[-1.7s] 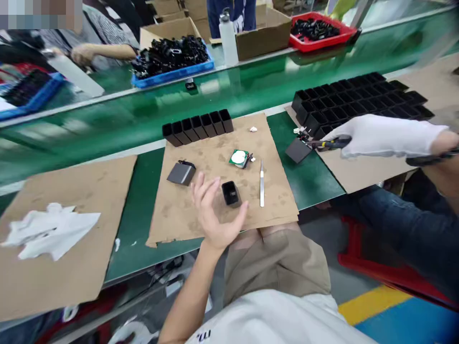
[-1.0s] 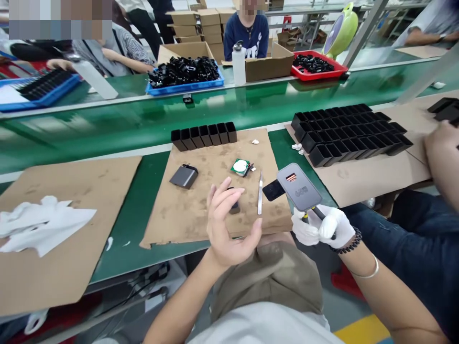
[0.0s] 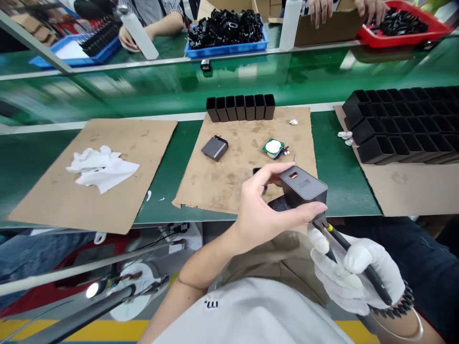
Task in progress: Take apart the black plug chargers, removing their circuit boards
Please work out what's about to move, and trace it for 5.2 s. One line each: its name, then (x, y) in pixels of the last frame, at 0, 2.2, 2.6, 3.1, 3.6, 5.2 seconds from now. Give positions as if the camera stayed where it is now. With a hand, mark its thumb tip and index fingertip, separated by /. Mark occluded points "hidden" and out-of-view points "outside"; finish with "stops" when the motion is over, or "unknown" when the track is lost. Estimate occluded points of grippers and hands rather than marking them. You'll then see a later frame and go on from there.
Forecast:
black and yellow cutting pliers: (343, 250) (340, 186) (308, 193) (297, 198) (293, 209) (303, 174)
black plug charger casing: (303, 188) (253, 181) stops
black plug charger casing: (214, 147) (220, 149) (241, 158) (222, 148) (240, 170) (249, 180)
green circuit board with plug cap: hidden hidden hidden hidden (248, 168) (258, 179)
left hand: (328, 204)/(298, 170) (225, 159)/(221, 140) (240, 166)/(245, 146) (212, 130)/(238, 140) (247, 175)/(241, 151) (241, 182)/(254, 158)
right hand: (349, 265)/(328, 247) (330, 196)/(315, 178) (294, 205)/(280, 174) (283, 209)/(279, 199) (283, 217)/(268, 190) (306, 178)/(298, 153)

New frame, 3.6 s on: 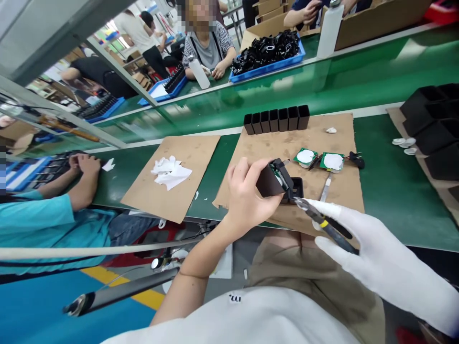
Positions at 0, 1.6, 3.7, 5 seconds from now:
black and yellow cutting pliers: (326, 225) (340, 187) hidden (397, 200)
black plug charger casing: (271, 180) (280, 189) (255, 188) (273, 194)
green circuit board with plug cap: (279, 178) (288, 189) hidden (315, 178)
green circuit board with plug cap: hidden hidden outside (425, 67)
left hand: (278, 185)/(273, 163) (272, 191)/(285, 170) (276, 204)/(260, 179) unknown
right hand: (314, 231)/(299, 202) (344, 193)/(334, 165) unknown

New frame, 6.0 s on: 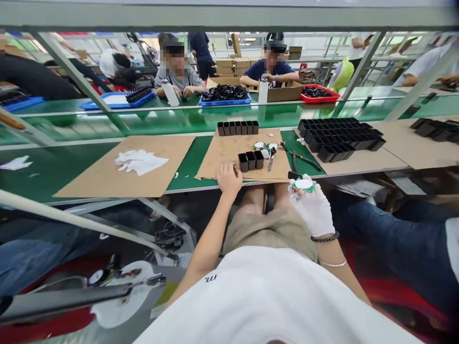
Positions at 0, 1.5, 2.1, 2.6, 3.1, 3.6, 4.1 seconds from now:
black plug charger casing: (243, 162) (246, 157) (266, 153) (269, 149) (274, 149) (272, 151) (277, 151)
green circuit board with plug cap: (303, 185) (300, 127) (278, 129) (278, 127) (282, 133) (285, 137) (285, 132)
left hand: (236, 170)/(236, 166) (256, 164)/(245, 147) (274, 162)/(271, 141) (275, 155)/(276, 136) (280, 156)/(282, 137) (278, 156)/(276, 143) (283, 159)/(277, 142)
right hand: (313, 181)/(304, 177) (298, 153)/(293, 152) (277, 157)/(285, 137) (282, 150)/(279, 141) unknown

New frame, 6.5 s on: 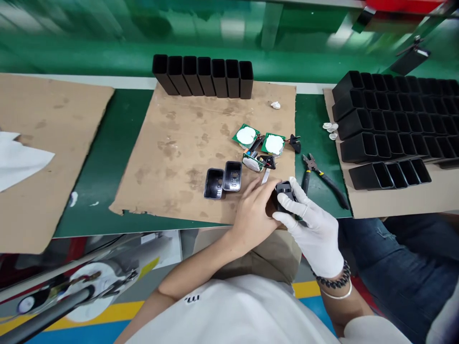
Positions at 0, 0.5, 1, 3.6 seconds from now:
black plug charger casing: (283, 196) (276, 195) (276, 186) (229, 37)
left hand: (276, 208)/(284, 183) (283, 207)/(287, 185) (276, 210)/(274, 176) (223, 200)/(215, 161)
right hand: (278, 211)/(277, 196) (281, 211)/(278, 197) (286, 200)/(285, 189) unknown

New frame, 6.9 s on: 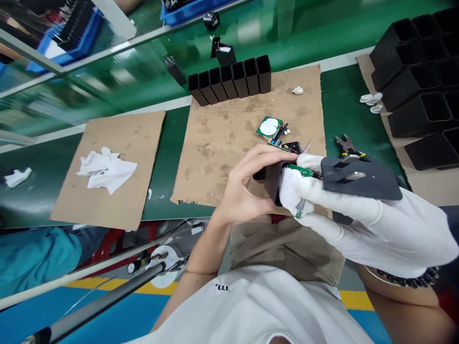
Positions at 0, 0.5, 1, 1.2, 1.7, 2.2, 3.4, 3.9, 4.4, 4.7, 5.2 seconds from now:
black plug charger casing: (276, 183) (259, 195) (268, 197) (272, 205) (278, 191) (310, 190) (320, 179) (319, 175) (344, 151) (343, 149) (326, 142)
green circuit board with plug cap: (296, 190) (288, 200) (274, 200) (276, 208) hidden hidden hidden hidden hidden hidden hidden
left hand: (298, 207)/(299, 161) (285, 211)/(286, 169) (291, 226)/(273, 172) (294, 240)/(281, 182) (268, 197)/(274, 169) (291, 203)/(295, 177) (290, 198)/(307, 183) (242, 191)/(250, 176) (241, 184)/(245, 174) stops
right hand: (303, 206)/(287, 188) (295, 215)/(276, 202) unknown

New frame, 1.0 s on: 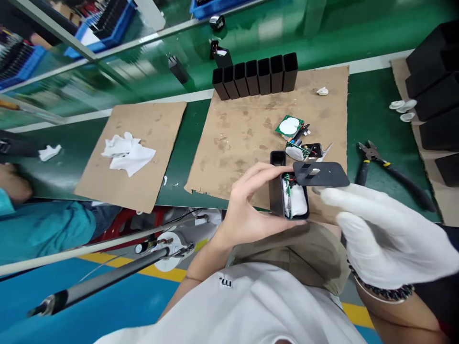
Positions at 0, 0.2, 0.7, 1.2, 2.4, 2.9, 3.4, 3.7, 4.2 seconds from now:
black plug charger casing: (287, 196) (290, 204) (298, 191) (330, 194) (341, 184) (339, 180) (372, 157) (371, 155) (354, 146)
left hand: (309, 228)/(297, 171) (311, 241)/(304, 181) (286, 196)/(298, 168) (309, 205)/(318, 178) (307, 199)/(328, 186) (258, 188)/(272, 173) (256, 180)/(261, 171) stops

